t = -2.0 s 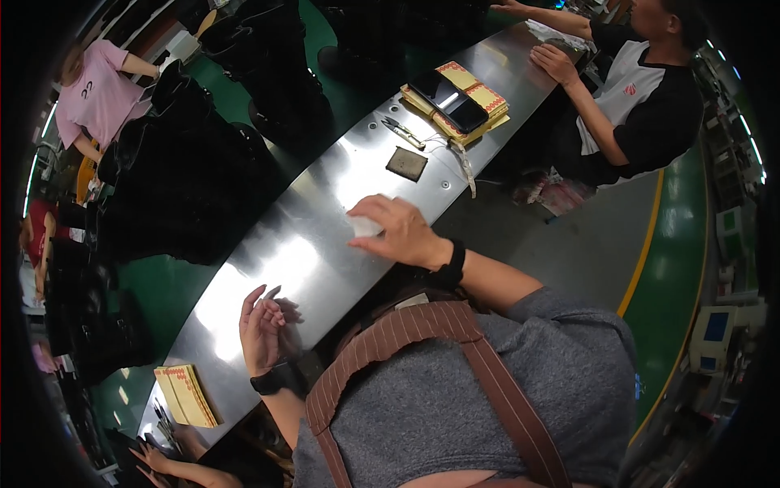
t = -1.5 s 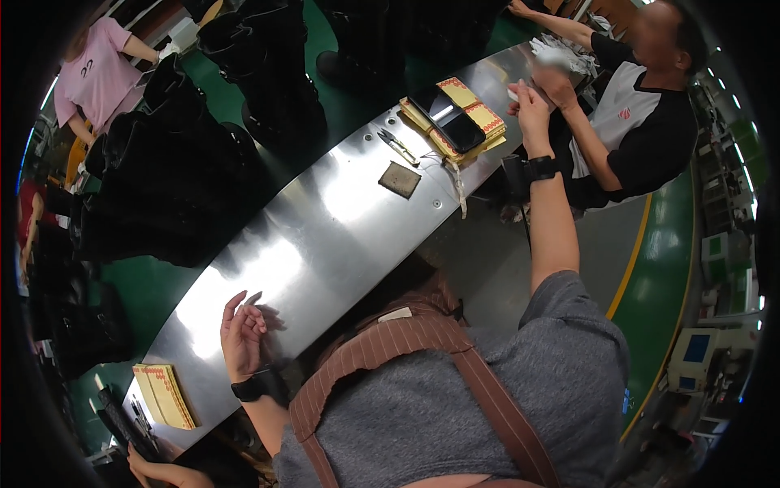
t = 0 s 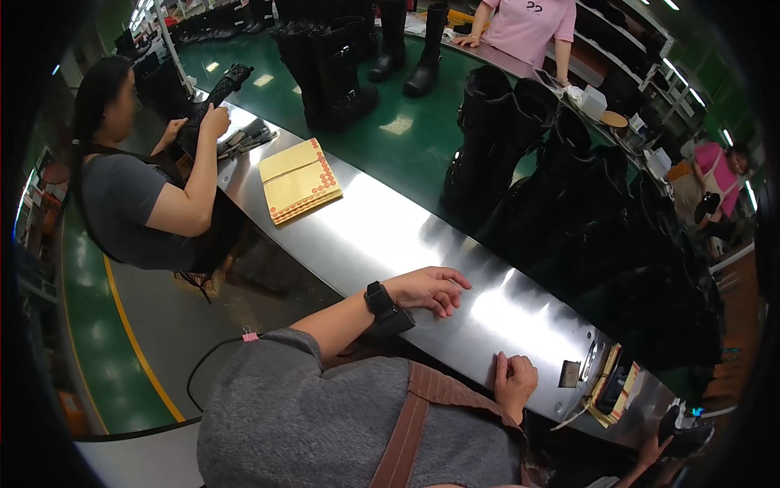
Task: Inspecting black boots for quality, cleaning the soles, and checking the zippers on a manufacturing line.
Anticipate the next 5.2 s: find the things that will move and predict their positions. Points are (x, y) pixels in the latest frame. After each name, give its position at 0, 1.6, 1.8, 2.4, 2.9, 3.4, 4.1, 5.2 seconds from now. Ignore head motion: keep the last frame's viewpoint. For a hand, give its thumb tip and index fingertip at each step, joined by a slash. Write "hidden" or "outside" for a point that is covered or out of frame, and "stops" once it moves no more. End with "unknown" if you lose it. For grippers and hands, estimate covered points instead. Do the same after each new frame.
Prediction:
black quilted tall boot: hidden (483, 220) (475, 229) (523, 284) (471, 317) (432, 329) (453, 239) (461, 223)
black quilted tall boot: hidden (572, 286) (558, 291) (601, 338) stops
left hand: (457, 289)/(467, 289) (486, 332)/(506, 291) (462, 327)/(498, 300) (458, 312)/(400, 236) (380, 398)/(431, 382) (301, 384)/(349, 391) (453, 255)/(422, 197) (431, 310)/(426, 283)
right hand: (502, 355)/(507, 370) (462, 357)/(532, 313) (487, 329)/(546, 312) (533, 391)/(562, 397) (488, 294)/(519, 259) (502, 248)/(491, 286) (497, 272)/(492, 269) (511, 312)/(480, 321)

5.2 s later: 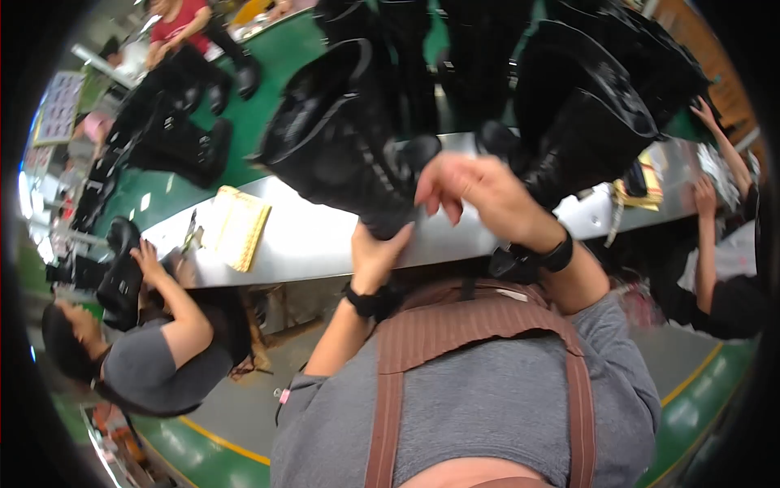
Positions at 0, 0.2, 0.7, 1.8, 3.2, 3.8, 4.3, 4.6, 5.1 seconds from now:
black quilted tall boot: (347, 140) (349, 152) (349, 152) (349, 152) (349, 152) (349, 152) (349, 152) (360, 147) (369, 173)
black quilted tall boot: (573, 122) (573, 122) (573, 122) (578, 128) (571, 138) (574, 133) (559, 139) (555, 134) (563, 159)
left hand: (409, 227)/(388, 210) (387, 250)/(369, 248) (518, 191)/(515, 163) (496, 210)/(491, 201) (510, 193)/(505, 201) (554, 106)/(568, 138) (393, 258)/(368, 247) (414, 221)/(395, 186) (407, 193)/(426, 175)
right hand: (438, 170)/(426, 200) (529, 239)/(540, 242) (641, 64)/(627, 66) (623, 65)/(606, 75) (523, 219)/(537, 184) (523, 220)/(532, 196) (531, 219)/(532, 178) (517, 217)/(520, 181) (542, 190)/(512, 177)

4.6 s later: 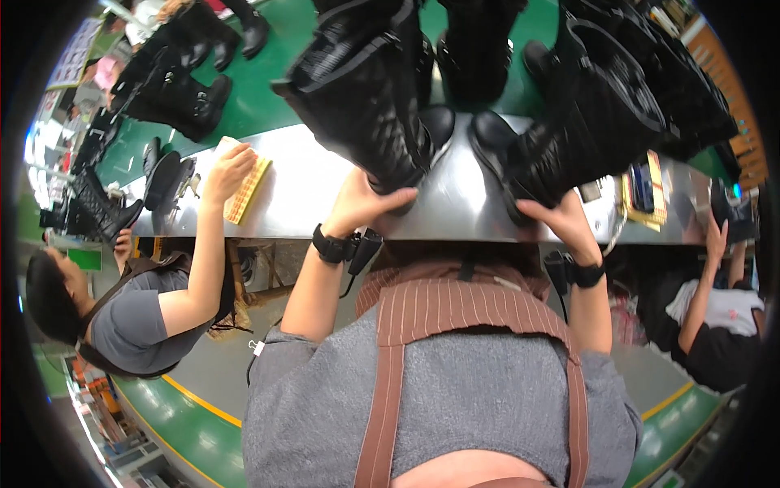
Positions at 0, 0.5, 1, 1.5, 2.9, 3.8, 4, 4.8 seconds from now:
black quilted tall boot: (372, 110) (376, 136) (380, 155) (383, 166) stops
black quilted tall boot: (573, 134) (578, 160) (552, 150) (547, 146) (525, 132) (514, 132) (515, 129) (541, 159)
square brown rubber cleaning block: hidden hidden hidden (602, 191) (552, 190) (563, 174) (547, 176) (578, 205)
left hand: (416, 195)/(402, 157) (414, 164)/(436, 150) (422, 175)/(435, 166) (423, 123)/(438, 119) (515, 99)/(467, 67) (509, 96)/(470, 72) (506, 95)/(469, 72) (518, 112)/(486, 108)
right hand: (522, 209)/(529, 174) (552, 186)/(523, 167) (526, 174)/(511, 168) (541, 194)/(528, 184) (536, 185)/(543, 176) (542, 180)/(551, 177) (531, 179)/(539, 176) (569, 205)/(579, 203)

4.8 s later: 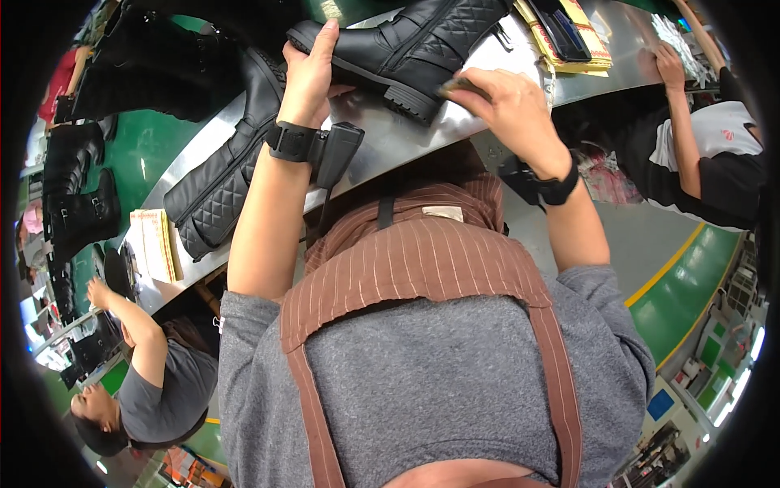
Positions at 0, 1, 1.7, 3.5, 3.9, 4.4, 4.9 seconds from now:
black quilted tall boot: (408, 51) (399, 50) (399, 41) (399, 42) (395, 44) (399, 39) (399, 37)
square brown rubber cleaning block: (458, 87) (483, 87) (440, 69) (473, 82) stops
small round red sticker: hidden hidden hidden (601, 43) (434, 68) (428, 73) (428, 74)
left hand: (336, 21)/(314, 36) (328, 22)/(309, 40) (325, 20)/(308, 38) (320, 26)/(306, 48) stops
right hand: (455, 89)/(470, 81) (463, 94)/(485, 91) (430, 75)/(450, 71) (597, 44)/(599, 46) (439, 65)/(444, 58) (470, 32)/(477, 26) (448, 36)/(471, 53)

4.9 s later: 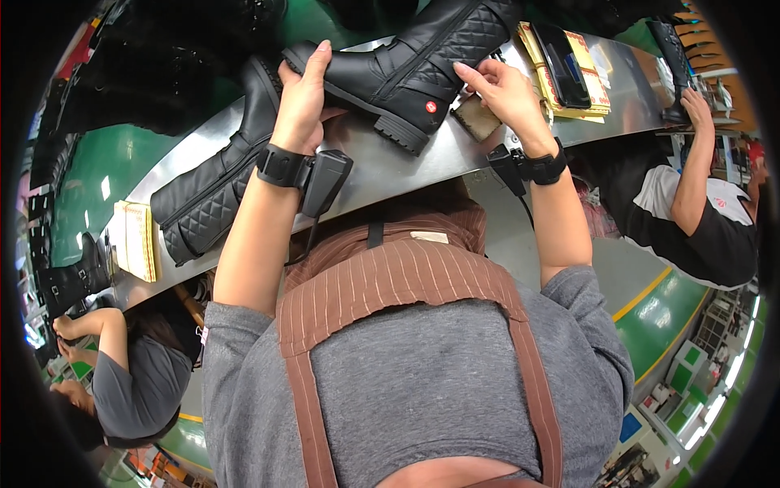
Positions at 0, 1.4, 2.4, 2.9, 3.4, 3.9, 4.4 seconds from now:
black quilted tall boot: (217, 181) (215, 172) (192, 198) (195, 197) (193, 196) (191, 232) (196, 236)
black quilted tall boot: (408, 67) (325, 76) stops
small round red sticker: (430, 106) (340, 179) stops
left hand: (329, 41)/(309, 57) (135, 244)/(120, 245) (129, 271)/(109, 277) (130, 271)/(109, 276) (131, 276)/(110, 280) (142, 334)/(121, 344) (147, 343)/(126, 352)
right hand: (456, 69)/(474, 86) (410, 151)/(479, 101) (269, 174)/(263, 131) (269, 178)/(265, 138) (271, 147)/(270, 132) (264, 176)/(268, 164) (260, 166)/(268, 158)

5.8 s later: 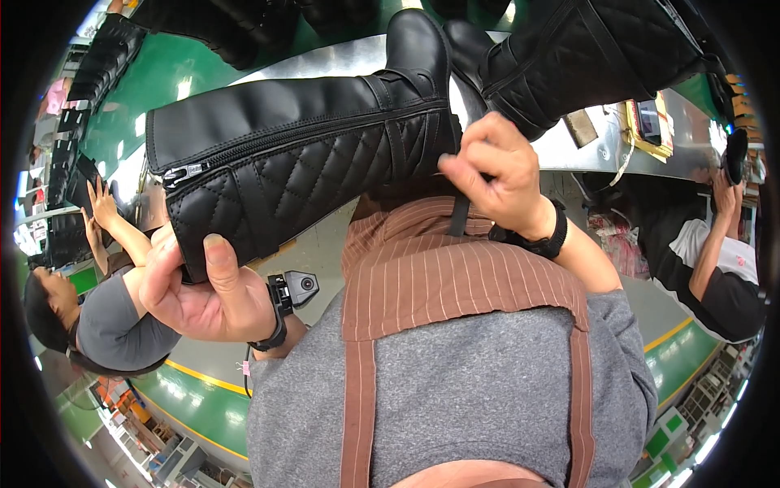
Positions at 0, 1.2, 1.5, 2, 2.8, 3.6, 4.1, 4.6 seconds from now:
black quilted tall boot: (311, 146) outside (482, 12) hidden outside hidden hidden hidden
black quilted tall boot: (579, 61) outside outside hidden hidden hidden hidden hidden
black tall boot: hidden outside outside outside outside outside outside (263, 17)
black tall boot: hidden outside outside outside outside outside outside (400, 19)
right hand: (437, 163)/(439, 143) (592, 148)/(560, 23) outside unknown

